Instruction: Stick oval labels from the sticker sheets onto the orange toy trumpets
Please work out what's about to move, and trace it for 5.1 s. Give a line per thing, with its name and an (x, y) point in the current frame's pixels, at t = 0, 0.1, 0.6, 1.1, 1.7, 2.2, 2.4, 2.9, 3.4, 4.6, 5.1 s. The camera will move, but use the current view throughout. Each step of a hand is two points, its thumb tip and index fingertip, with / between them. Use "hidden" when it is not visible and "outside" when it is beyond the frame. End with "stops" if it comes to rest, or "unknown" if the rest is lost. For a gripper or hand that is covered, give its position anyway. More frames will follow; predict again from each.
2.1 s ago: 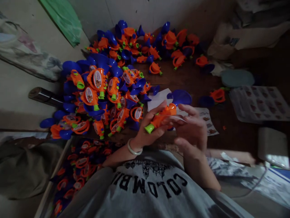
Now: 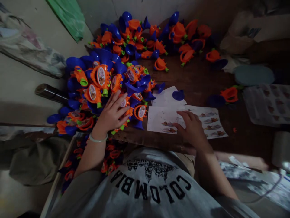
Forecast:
orange toy trumpet with blue bell: (123, 103) (122, 105) (119, 107) stops
oval picture label: (123, 104) (122, 104) (117, 108) stops
oval picture label: (169, 124) (169, 124) (169, 124) hidden hidden (205, 99) hidden hidden hidden (214, 83) hidden
oval picture label: (169, 130) (169, 130) (169, 130) (178, 138) (180, 135) (181, 132) (186, 129) (199, 121) hidden (228, 81) (201, 40)
nearly empty white sticker sheet: (164, 120) (164, 120) (163, 120) (169, 128) (173, 120) (171, 125) (173, 124) (179, 122) (186, 123) (169, 113) (168, 104)
left hand: (129, 115)/(130, 110) (128, 114)/(130, 110) (149, 126)/(153, 123) (176, 110)/(175, 101) (177, 110)/(179, 104) (168, 98)/(168, 96) (171, 99)/(171, 96) (168, 102)/(171, 98) (177, 102)/(179, 100) (178, 126)/(175, 113) (179, 124)/(179, 111)
right hand: (175, 121)/(177, 112) (174, 121)/(178, 112) (170, 121)/(173, 107) (180, 125)/(186, 109) (188, 128)/(177, 128) (187, 136)/(207, 118) (187, 133)/(207, 118) (190, 132)/(200, 127) (189, 132)/(210, 119) (191, 102)/(231, 83) (180, 57)/(199, 40)

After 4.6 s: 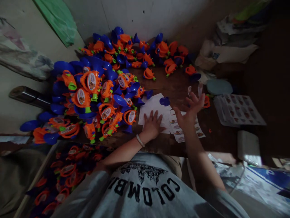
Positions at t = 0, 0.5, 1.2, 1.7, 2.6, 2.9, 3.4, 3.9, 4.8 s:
orange toy trumpet with blue bell: (170, 66) (169, 63) (180, 83) (169, 120) (160, 121) (160, 121) (160, 119) (160, 120) (163, 117)
oval picture label: (189, 91) hidden hidden (173, 100) (163, 126) (163, 123) (162, 123) (162, 124) hidden
oval picture label: (200, 90) (180, 56) (201, 74) (193, 95) (193, 105) (198, 105) (197, 105) (200, 105) (202, 109)
nearly empty white sticker sheet: (155, 116) (153, 109) stops
left hand: (165, 130)/(162, 117) (166, 127)/(166, 116) (165, 124)/(166, 115) (160, 126)/(162, 114) (161, 132)/(157, 115) (162, 132)/(158, 115) (161, 127)/(157, 115) (161, 130)/(156, 119) (169, 139)/(161, 111)
right hand: (174, 107)/(202, 92) (165, 70)/(179, 57) (180, 92)/(208, 75) (179, 132)/(198, 97) (171, 122)/(201, 110) (171, 121)/(203, 110) (170, 121)/(203, 111) (168, 119)/(205, 110) (160, 133)/(197, 116)

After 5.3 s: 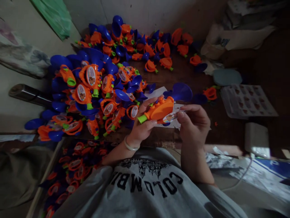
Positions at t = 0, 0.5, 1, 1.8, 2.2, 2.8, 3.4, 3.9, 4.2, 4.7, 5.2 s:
orange toy trumpet with blue bell: (162, 109) (163, 112) (163, 111) (164, 110) (164, 109) (162, 109) (90, 80) (89, 85) (91, 86) (97, 96) (97, 96)
oval picture label: (172, 116) (164, 118) (163, 117) (163, 117) (163, 116) (162, 113) hidden hidden hidden hidden hidden
sticker sheet with oval labels: (194, 111) (194, 111) (194, 111) (194, 111) (194, 111) (194, 111) (194, 111) (192, 118) (186, 118) (191, 118) (195, 117)
left hand: (158, 121)/(156, 98) (162, 127)/(160, 102) (162, 122)/(159, 102) (162, 122)/(160, 103) (163, 122)/(159, 104) (161, 120)/(158, 104) (110, 96)/(103, 75) (102, 97)/(103, 79) (100, 97)/(103, 84) (101, 98)/(105, 90) (100, 99)/(104, 94)
right hand: (177, 111)/(182, 109) (169, 114)/(172, 111) (168, 114)/(170, 111) (168, 113)/(171, 110) (167, 113)/(169, 109) (169, 109)/(204, 90) (178, 107)/(185, 97) (178, 111)/(180, 103) (184, 109)/(186, 102) (179, 130)/(181, 114) (185, 125)/(180, 114)

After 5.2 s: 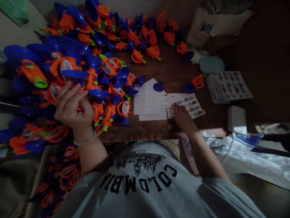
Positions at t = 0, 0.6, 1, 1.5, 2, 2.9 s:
left hand: (82, 98)/(87, 92) (151, 124)/(154, 111) (156, 119)/(157, 109) (160, 121)/(158, 110) (160, 119)/(156, 106) (160, 120)/(156, 106)
right hand: (177, 116)/(171, 105) (181, 110)/(175, 102) (166, 94)/(165, 82) (158, 75)/(157, 71) (153, 90)/(155, 91) (155, 105)/(154, 101)

